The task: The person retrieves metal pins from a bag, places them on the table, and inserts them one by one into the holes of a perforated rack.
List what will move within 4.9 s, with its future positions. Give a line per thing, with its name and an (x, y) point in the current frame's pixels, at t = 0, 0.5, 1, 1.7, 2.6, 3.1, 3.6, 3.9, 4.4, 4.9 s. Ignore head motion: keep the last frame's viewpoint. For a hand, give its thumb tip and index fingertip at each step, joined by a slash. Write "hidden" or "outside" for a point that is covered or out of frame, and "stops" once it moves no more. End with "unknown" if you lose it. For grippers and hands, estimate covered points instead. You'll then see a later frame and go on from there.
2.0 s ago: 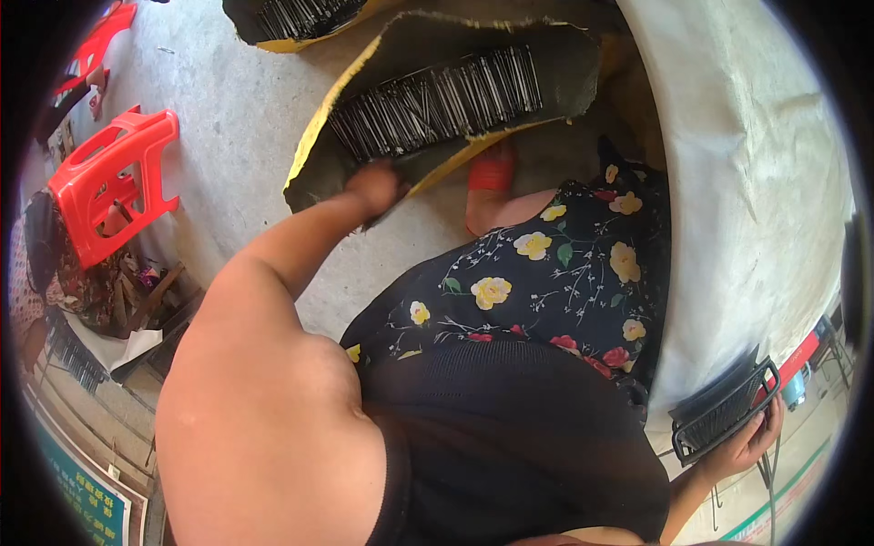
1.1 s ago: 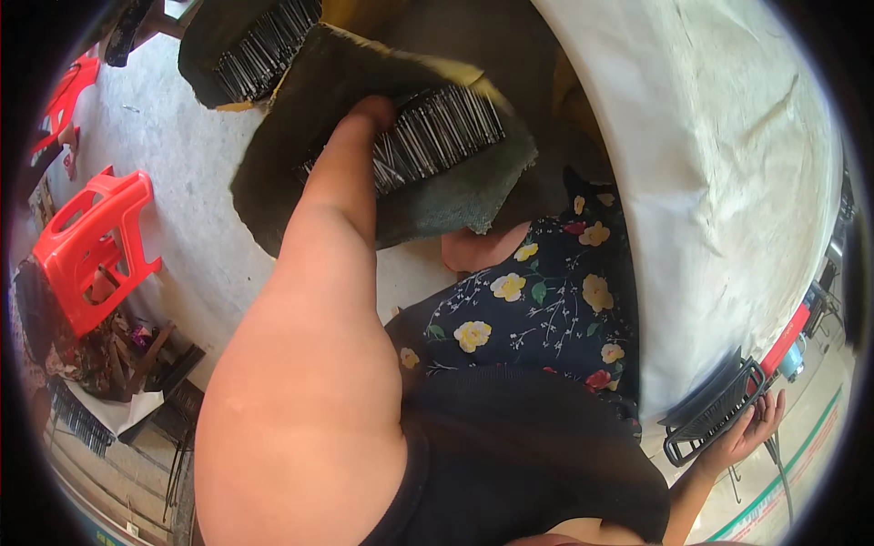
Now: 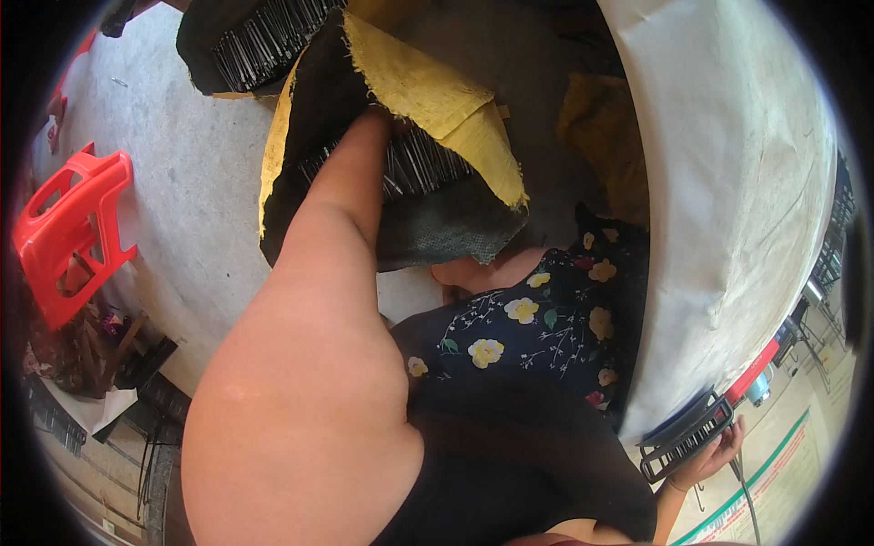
yellow woven sack: (396, 147) (392, 145) (391, 142) (386, 149) (356, 182) (356, 182) (356, 182) (356, 182) (356, 182) (391, 133)
small bunch of metal pins: hidden hidden hidden hidden (339, 164) (383, 172) (380, 151) (408, 145) (379, 166) hidden
left hand: (407, 137)/(407, 131) (427, 151)/(426, 144) (420, 118)/(419, 110) (425, 112)/(429, 101) (335, 144)/(337, 149) (390, 168)/(383, 171) (392, 160)/(386, 163) (406, 163)/(398, 157) (389, 167)/(366, 171) (321, 126)/(319, 125)
right hand: (722, 437)/(738, 421) (722, 432)/(733, 419) (721, 433)/(737, 418) (719, 435)/(732, 418) (730, 411)/(749, 396) (728, 418)/(747, 404) (729, 417)/(748, 401) (728, 420)/(749, 406) (727, 420)/(755, 417) (727, 429)/(746, 412)

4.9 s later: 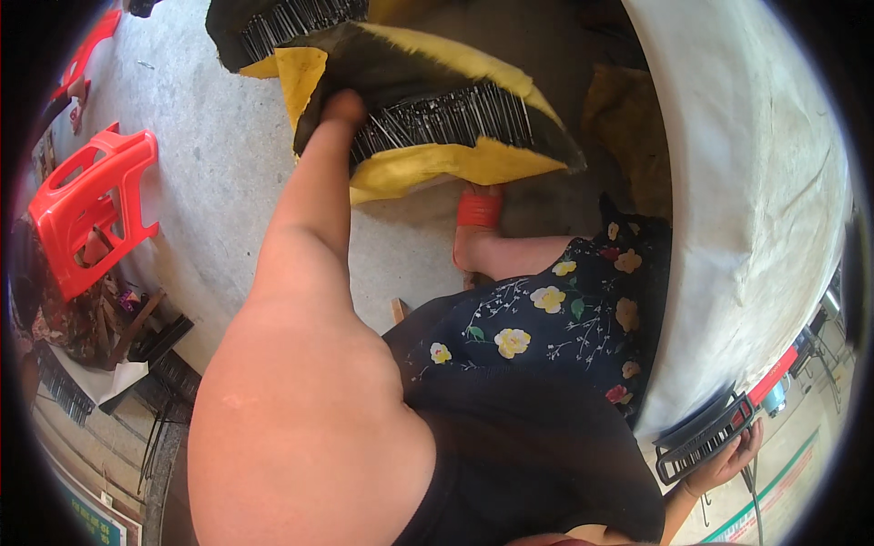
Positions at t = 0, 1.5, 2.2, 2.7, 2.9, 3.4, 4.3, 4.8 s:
yellow woven sack: (430, 112) (423, 115) (428, 124) (428, 117) (428, 117) (426, 122) (433, 116) (424, 132)
left hand: (357, 109)/(355, 108) (354, 113)/(354, 117) (376, 108)/(373, 109) (378, 109)/(378, 110) (380, 109)/(375, 110) (380, 111)/(378, 107) (416, 83)/(415, 84) (454, 83)/(451, 77)

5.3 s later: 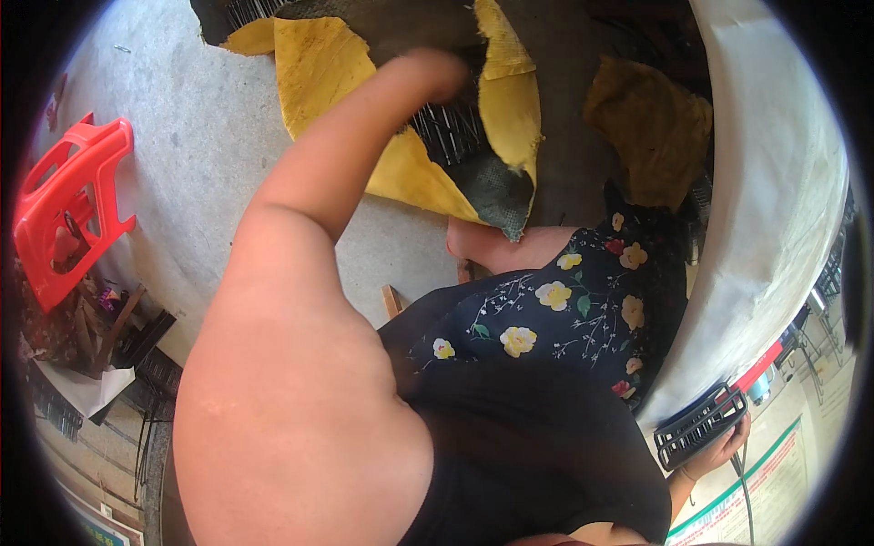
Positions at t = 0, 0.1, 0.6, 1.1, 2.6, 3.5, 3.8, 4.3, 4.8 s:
yellow woven sack: (417, 116) (419, 117) (422, 116) (415, 105) (408, 90) (398, 76) stops
left hand: (434, 93)/(439, 91) (448, 102)/(453, 100) (449, 131)/(467, 126) (388, 171)/(384, 171) (422, 181)/(417, 184) (411, 103)/(379, 109) (415, 98)/(377, 112) (454, 92)/(377, 115) (432, 99)/(371, 107)
right hand: (734, 429)/(743, 411) (734, 429)/(744, 411) (736, 429)/(750, 416) (734, 421)/(743, 403) (742, 396)/(758, 382) (737, 406)/(764, 422) (738, 410)/(763, 429) (739, 413)/(765, 418) (739, 409)/(766, 418)

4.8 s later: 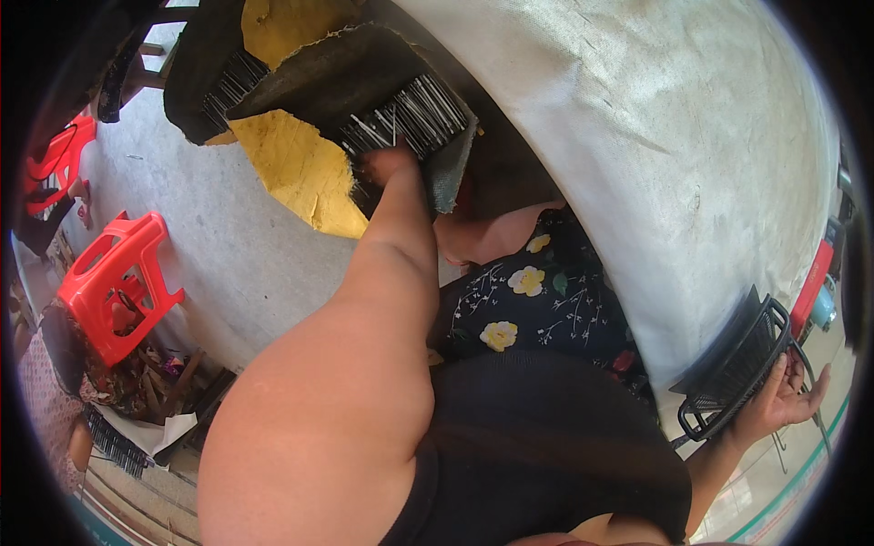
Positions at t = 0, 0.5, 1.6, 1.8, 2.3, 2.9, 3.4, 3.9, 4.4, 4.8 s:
bundle of metal pins: hidden hidden hidden (424, 116) (403, 118) (378, 136) (320, 120) outside (696, 17) (722, 115)
left hand: (404, 137)/(354, 159) (405, 137)/(359, 159) (450, 129)/(413, 134) (447, 127)/(411, 135) (429, 128)/(390, 125) (397, 149)/(389, 132) (308, 186)/(384, 74) (662, 9)/outside (701, 90)/outside unknown
right hand: (784, 357)/(818, 358) (785, 361)/(817, 361) (787, 366)/(814, 359) (792, 369)/(824, 372) (790, 363)/(812, 351) (786, 345)/(804, 328) (782, 323)/(801, 311) (782, 335)/(806, 326) unknown

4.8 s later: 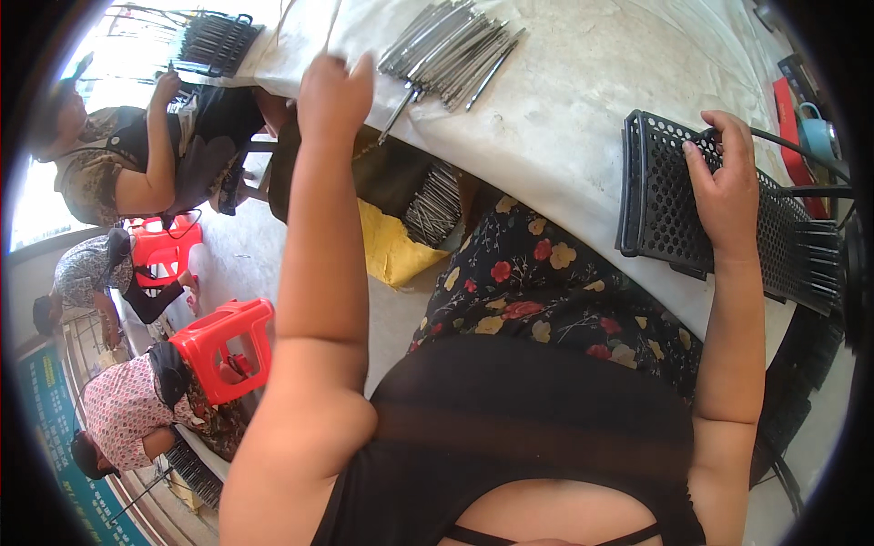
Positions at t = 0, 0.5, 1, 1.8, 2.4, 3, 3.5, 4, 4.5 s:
bundle of metal pins: hidden hidden hidden hidden (430, 215) (448, 207) (417, 222) (401, 235) (296, 156)
single metal pin: (332, 27) (345, 127) hidden hidden hidden hidden hidden hidden (355, 30)
left hand: (383, 56)/(345, 60) (323, 144)/(318, 155) (322, 80)/(316, 84) (437, 236)/(402, 255) (444, 212)/(428, 246) (458, 215)/(448, 221) (434, 228)/(418, 228) (416, 243)/(412, 240) (331, 197)/(330, 161)
right hand: (698, 141)/(709, 114) (693, 145)/(701, 137) (702, 146)/(704, 138) (759, 180)/(780, 147) (747, 187)/(756, 150) (757, 179)/(768, 152) (743, 167)/(750, 137) (735, 158)/(738, 126) (721, 170)/(725, 141)

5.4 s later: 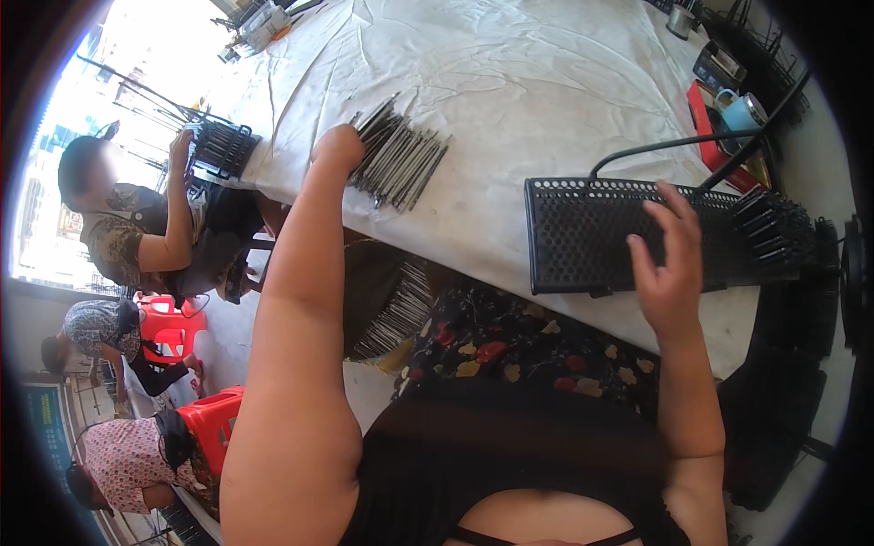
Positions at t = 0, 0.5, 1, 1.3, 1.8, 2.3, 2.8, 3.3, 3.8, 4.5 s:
bundle of metal pins: (366, 130) (391, 63) (601, 292) (543, 301) (564, 319) (565, 278) (559, 277) (559, 269) (555, 262) (599, 267)
single metal pin: hidden hidden (624, 417) (624, 417) (645, 382) (646, 347) hidden hidden hidden hidden
single metal pin: hidden hidden hidden hidden hidden hidden hidden (598, 131) (691, 210) (675, 293)
left hand: (354, 144)/(352, 143) (413, 90)/(403, 99) (609, 335)/(608, 338) (565, 339)/(563, 338) (576, 344)/(575, 346) (580, 292)/(594, 291) (564, 329)/(569, 316) (567, 318)/(570, 317) (576, 305)/(576, 301) (610, 312)/(612, 306)
right hand: (643, 237)/(652, 205) (720, 343)/(730, 328) (660, 346)/(643, 322) (659, 333)/(658, 319) (652, 356)/(647, 353) (623, 305)/(614, 303) (641, 162)/(648, 160) (609, 132)/(604, 131) (671, 204)/(673, 187) (696, 264)/(690, 239)

